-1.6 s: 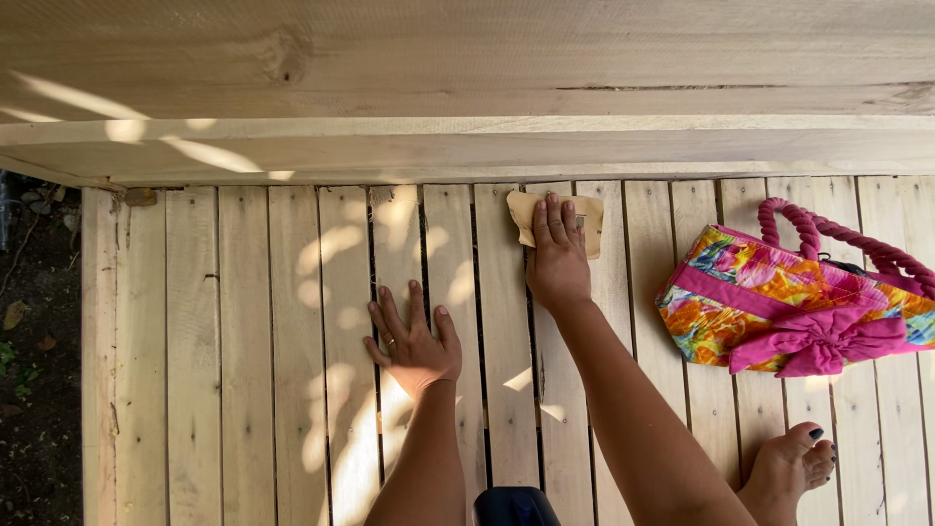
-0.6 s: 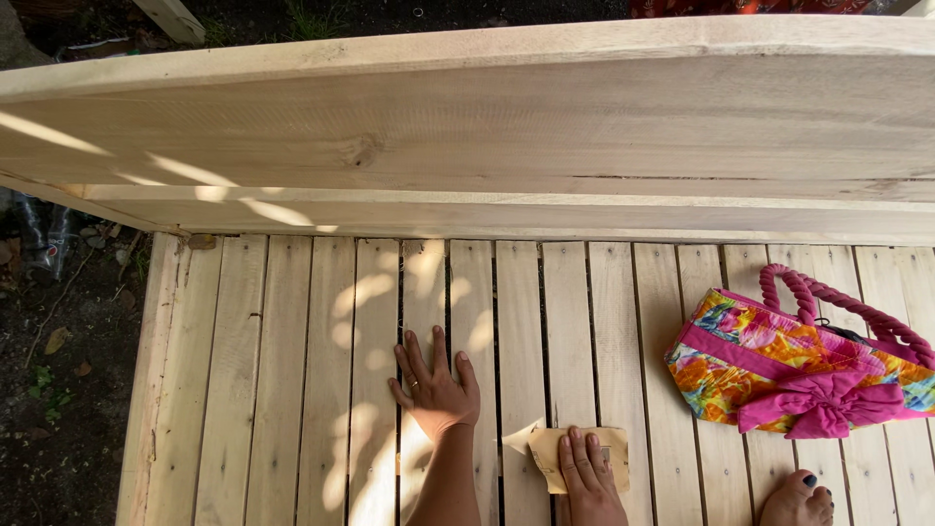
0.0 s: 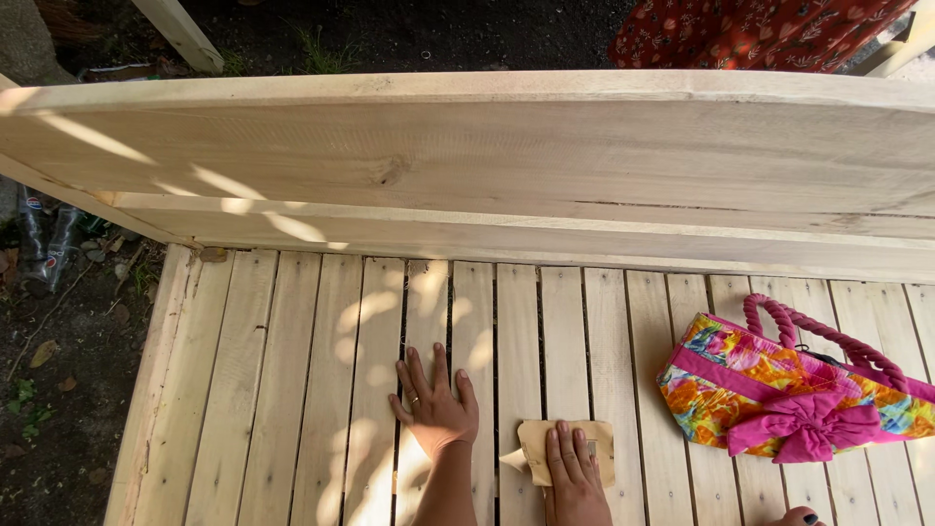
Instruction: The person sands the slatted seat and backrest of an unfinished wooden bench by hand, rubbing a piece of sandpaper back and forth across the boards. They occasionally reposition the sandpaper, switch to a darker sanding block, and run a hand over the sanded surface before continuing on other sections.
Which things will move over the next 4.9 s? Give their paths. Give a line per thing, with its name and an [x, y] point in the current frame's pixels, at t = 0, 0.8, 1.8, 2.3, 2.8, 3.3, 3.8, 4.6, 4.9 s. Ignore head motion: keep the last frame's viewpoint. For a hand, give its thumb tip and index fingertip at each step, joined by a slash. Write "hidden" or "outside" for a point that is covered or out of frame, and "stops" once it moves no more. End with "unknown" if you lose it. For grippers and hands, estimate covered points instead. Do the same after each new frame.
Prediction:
tan piece of sandpaper: [567, 451] [526, 313] [559, 331] [450, 418] [445, 454] [433, 445] [461, 397] [451, 316] [442, 475]
left hand: [459, 375]/[437, 346] [451, 374]/[426, 345] [359, 337]/[343, 308] [370, 338]/[358, 307] [366, 336]/[355, 305] [368, 338]/[348, 307] [365, 341]/[349, 310] [369, 340]/[352, 308] [371, 336]/[355, 305]
right hand: [540, 464]/[548, 412] [500, 344]/[511, 295] [542, 359]/[542, 316] [426, 446]/[440, 392] [426, 461]/[438, 405] [422, 439]/[429, 394] [437, 422]/[451, 368] [431, 347]/[437, 307] [429, 495]/[431, 437]

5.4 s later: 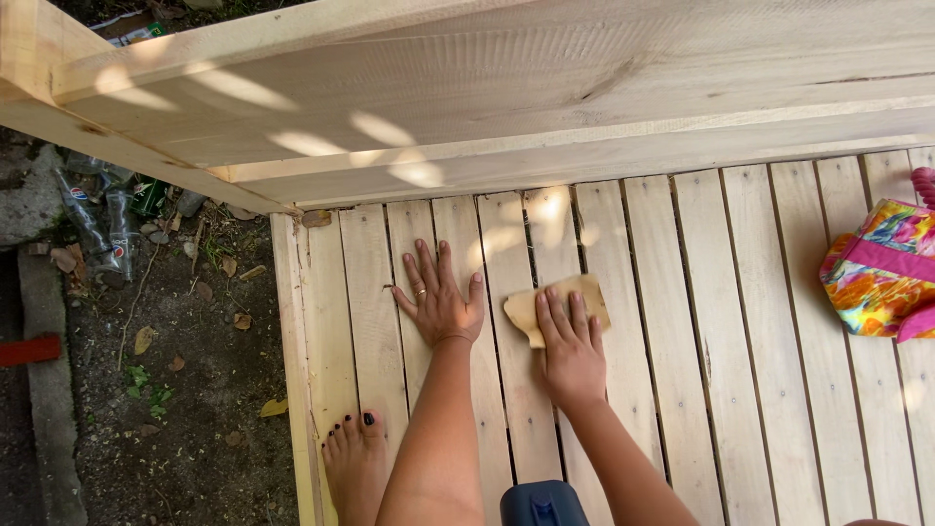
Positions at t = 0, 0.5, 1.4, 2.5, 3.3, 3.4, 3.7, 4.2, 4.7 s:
tan piece of sandpaper: [557, 310] [573, 235] [580, 265] [579, 266] [577, 269] [579, 266] [579, 265] [578, 265] [569, 253]
left hand: [476, 272]/[440, 241] [469, 263]/[447, 234] [519, 264]/[518, 254] [517, 261]/[514, 248] [514, 269]/[520, 254] [512, 269]/[518, 251] [501, 252]/[499, 236] [523, 238]/[521, 226] [509, 276]/[507, 268]
right hand: [547, 344]/[543, 294] [564, 248]/[565, 231] [564, 287]/[578, 252] [564, 286]/[577, 258] [561, 289]/[575, 259] [562, 286]/[577, 258] [562, 283]/[577, 255] [561, 284]/[575, 255] [555, 283]/[566, 247]

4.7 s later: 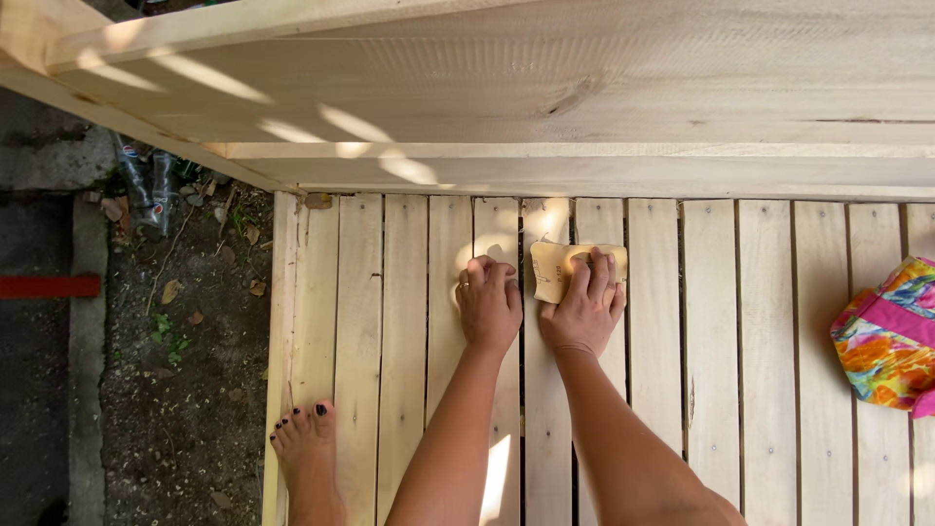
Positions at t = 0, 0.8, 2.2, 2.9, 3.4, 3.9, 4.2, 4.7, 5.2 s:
tan piece of sandpaper: [577, 272] [610, 276] [492, 284] [495, 277] [492, 277] [493, 272] [495, 271] stops
left hand: [512, 286]/[511, 278] [406, 288]/[403, 276] [300, 205]/[300, 204] [380, 242]/[372, 221] [388, 263]/[367, 237] [387, 289]/[359, 259] [397, 240]/[377, 206] [385, 251]/[351, 222] [379, 294]/[353, 262]
right hand: [558, 300]/[576, 264] [591, 296]/[605, 263] [474, 308]/[481, 263] [474, 297]/[483, 259] [470, 300]/[481, 259] [473, 301]/[480, 256] stops

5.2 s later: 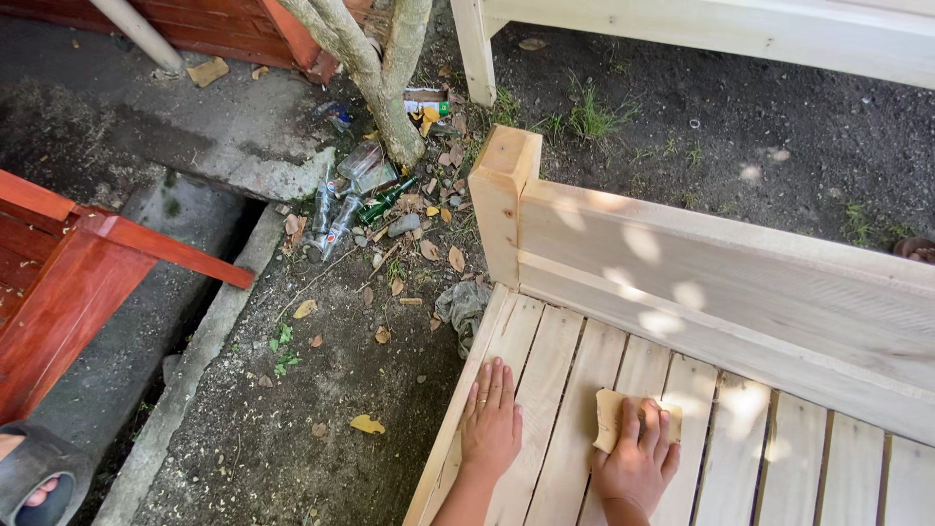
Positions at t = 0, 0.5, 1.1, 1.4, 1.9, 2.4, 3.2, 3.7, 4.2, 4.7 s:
tan piece of sandpaper: [637, 421] [637, 417] [640, 411] [640, 408] [599, 398] [597, 394] [591, 399] [593, 396] stops
left hand: [517, 406]/[503, 367] [508, 434]/[491, 397] [508, 417]/[500, 382] [502, 462]/[481, 429] [506, 426]/[494, 399] [501, 421]/[517, 401] [425, 413]/[420, 394] [491, 509]/[446, 483] outside [522, 419]/[466, 415]
right hand: [607, 445]/[630, 402] [610, 435]/[630, 398] [608, 434]/[631, 394] [607, 421]/[627, 390] [566, 415]/[591, 383] [567, 416]/[588, 380] [560, 420]/[583, 384] [563, 417]/[586, 381] [567, 415]/[589, 379] [557, 414]/[588, 380]

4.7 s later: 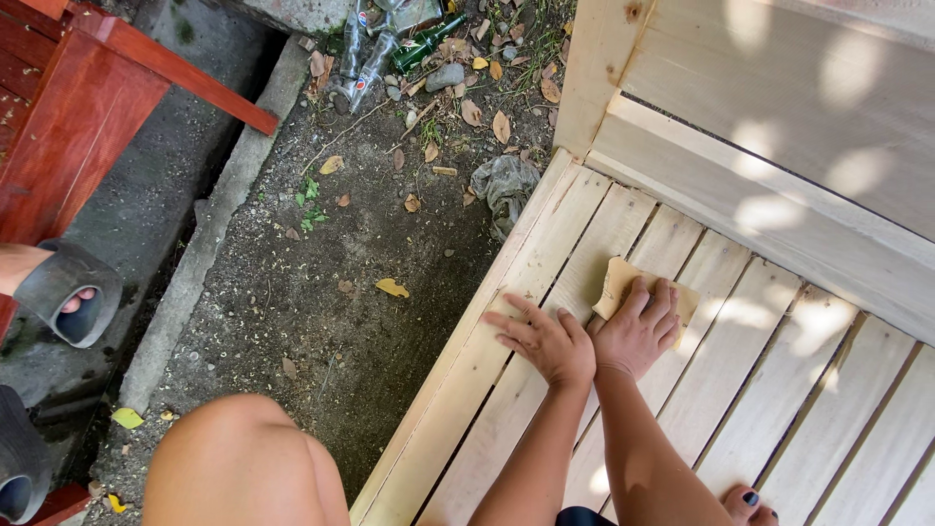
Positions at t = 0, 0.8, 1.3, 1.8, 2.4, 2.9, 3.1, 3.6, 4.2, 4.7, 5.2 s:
tan piece of sandpaper: [644, 294] [638, 306] [633, 307] stops
left hand: [559, 309]/[502, 297] [569, 315]/[544, 272] [551, 301]/[539, 258] [544, 299]/[534, 254] [548, 288]/[536, 245] [535, 317]/[522, 274] [540, 341]/[535, 295] [550, 304]/[543, 260] [565, 314]/[556, 269] [563, 340]/[563, 294] [560, 351]/[563, 308]
right hand: [598, 309]/[639, 281] [588, 314]/[632, 289] [593, 318]/[628, 289] stops

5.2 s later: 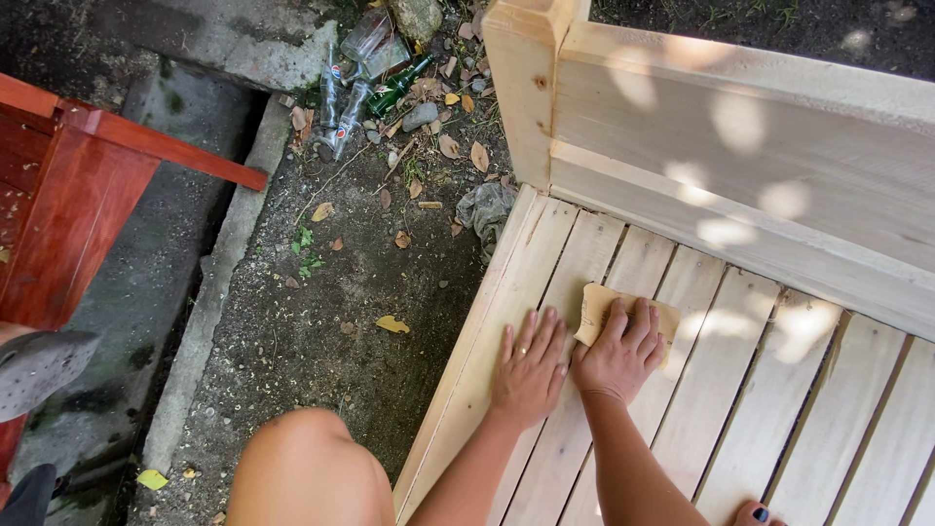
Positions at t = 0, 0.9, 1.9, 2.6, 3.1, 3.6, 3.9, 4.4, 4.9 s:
tan piece of sandpaper: [628, 320] [597, 336] [547, 390] [564, 454] [583, 457] [608, 397] [627, 342] [624, 408] [612, 416]
left hand: [560, 367]/[558, 323] [487, 293]/[487, 304] [489, 297]/[492, 307] [486, 299]/[491, 314] [486, 307]/[495, 324] [486, 302]/[497, 327] [487, 304]/[497, 323] [486, 305]/[500, 334] [487, 302]/[499, 326]
right hand: [590, 335]/[620, 301] [555, 340]/[557, 294] [498, 412]/[501, 367] [531, 453]/[526, 406] [538, 455]/[549, 403] [559, 401]/[576, 349] [584, 342]/[597, 293] [582, 401]/[593, 357] [567, 416]/[582, 371]

